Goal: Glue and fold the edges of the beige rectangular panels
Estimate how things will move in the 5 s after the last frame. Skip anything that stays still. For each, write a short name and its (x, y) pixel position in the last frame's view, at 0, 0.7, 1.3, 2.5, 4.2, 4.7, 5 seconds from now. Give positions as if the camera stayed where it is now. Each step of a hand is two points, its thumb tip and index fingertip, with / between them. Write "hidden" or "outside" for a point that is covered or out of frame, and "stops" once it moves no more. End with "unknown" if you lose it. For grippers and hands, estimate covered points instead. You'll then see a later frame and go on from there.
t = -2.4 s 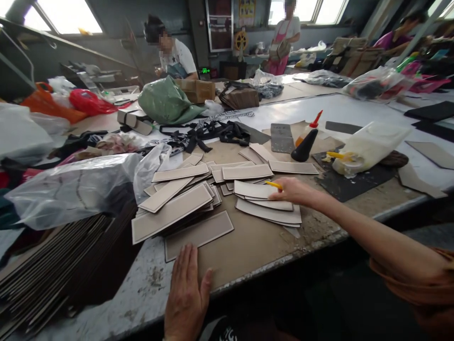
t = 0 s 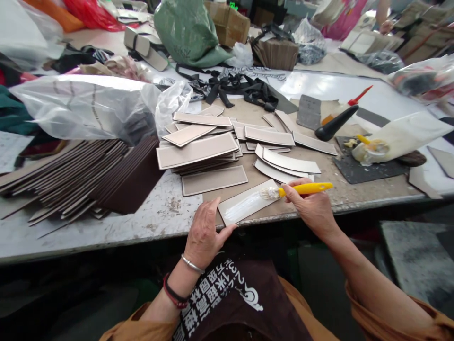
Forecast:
yellow-handled glue brush: (298, 189) (267, 225) (245, 238) (295, 198) (313, 101) (280, 189) (265, 199)
beige bordered rectangular panel: hidden hidden hidden hidden (298, 96) (253, 193) (243, 203)
left hand: (233, 224)/(221, 199) (235, 224)/(223, 199) (237, 224)/(220, 198) (238, 225)/(223, 198) (219, 215)/(217, 189) (225, 221)/(212, 184) (226, 222)/(212, 185)
right hand: (283, 185)/(287, 188) (261, 219)/(257, 218) (238, 235)/(231, 230) (287, 195)/(281, 195) (299, 98)/(298, 101) (273, 200)/(264, 187) (263, 207)/(253, 196)

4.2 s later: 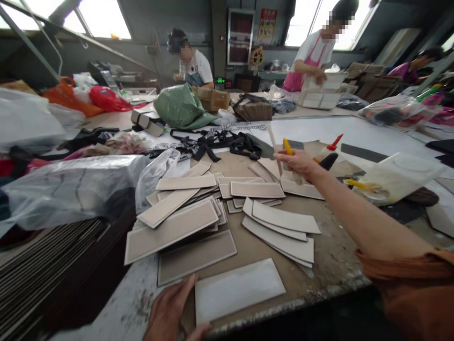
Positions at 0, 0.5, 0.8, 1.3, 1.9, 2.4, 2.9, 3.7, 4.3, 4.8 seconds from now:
yellow-handled glue brush: (291, 155) (269, 276) (257, 282) (254, 290) (257, 287) (256, 289) (256, 292) (256, 289) (300, 291) (296, 308)
off-white backing panel: (239, 290) (232, 305) hidden hidden hidden hidden hidden hidden hidden hidden
beige bordered rectangular panel: (275, 152) (239, 280) (228, 294) (225, 296) (227, 292) (226, 293) (227, 291) (228, 290) (238, 289) (237, 287)
left hand: (200, 313)/(194, 277) (207, 326)/(186, 276) (208, 328)/(185, 276) (212, 336)/(186, 274) (211, 333)/(186, 276) (209, 328)/(189, 280) (208, 326)/(195, 287) (205, 326)/(206, 298) (205, 324)/(207, 297) (204, 322)/(208, 296)
right hand: (276, 154)/(277, 155) (263, 294)/(251, 270) (255, 296)/(243, 277) (247, 302)/(234, 287) (253, 287)/(238, 276) (252, 281)/(242, 276) (251, 280)/(242, 275) (252, 285)/(242, 273) (304, 288)/(279, 272) (285, 293)/(272, 272)

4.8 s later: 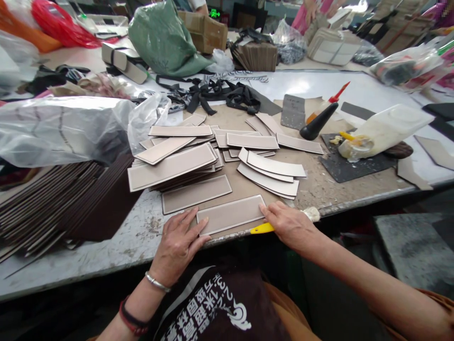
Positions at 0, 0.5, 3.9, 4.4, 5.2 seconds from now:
yellow-handled glue brush: (277, 225) (278, 225) hidden hidden (297, 214)
beige bordered rectangular panel: (231, 214) (238, 212) hidden hidden (243, 199)
left hand: (205, 235)/(207, 219) (259, 244)/(248, 217) unknown

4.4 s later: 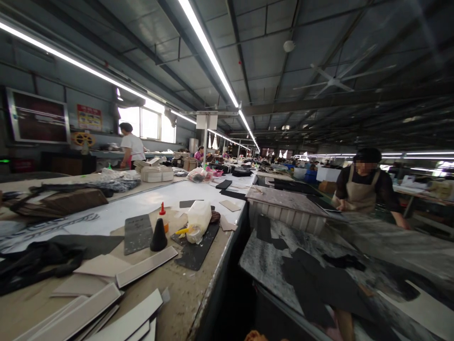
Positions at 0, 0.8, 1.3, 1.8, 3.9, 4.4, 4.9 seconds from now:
yellow-handled glue brush: hidden outside outside outside hidden hidden (119, 329)

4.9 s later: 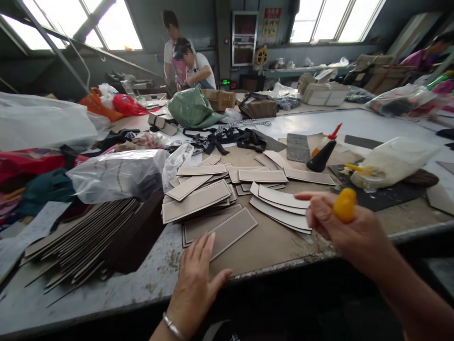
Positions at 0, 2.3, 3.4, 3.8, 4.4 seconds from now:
yellow-handled glue brush: (344, 207) hidden (290, 133) (291, 158) (290, 194)
beige bordered rectangular panel: (227, 233) (216, 224) stops
beige rectangular panel: (277, 159) hidden (281, 133) (298, 168) (300, 174)

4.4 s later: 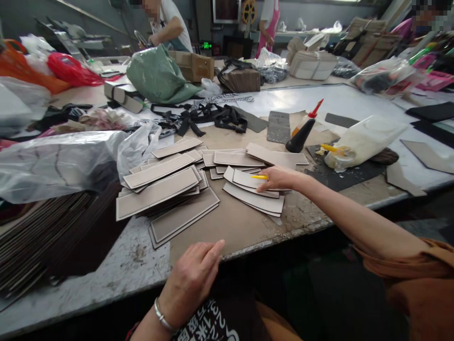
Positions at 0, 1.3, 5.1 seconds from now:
yellow-handled glue brush: (265, 177) (264, 171) (360, 184)
off-white backing panel: (254, 181) (263, 180) (221, 240)
left hand: (216, 258)/(226, 242) (201, 281)/(212, 262) (196, 265)/(185, 237)
right hand: (258, 189)/(262, 180) (259, 187)/(258, 173) (344, 176)/(338, 176)

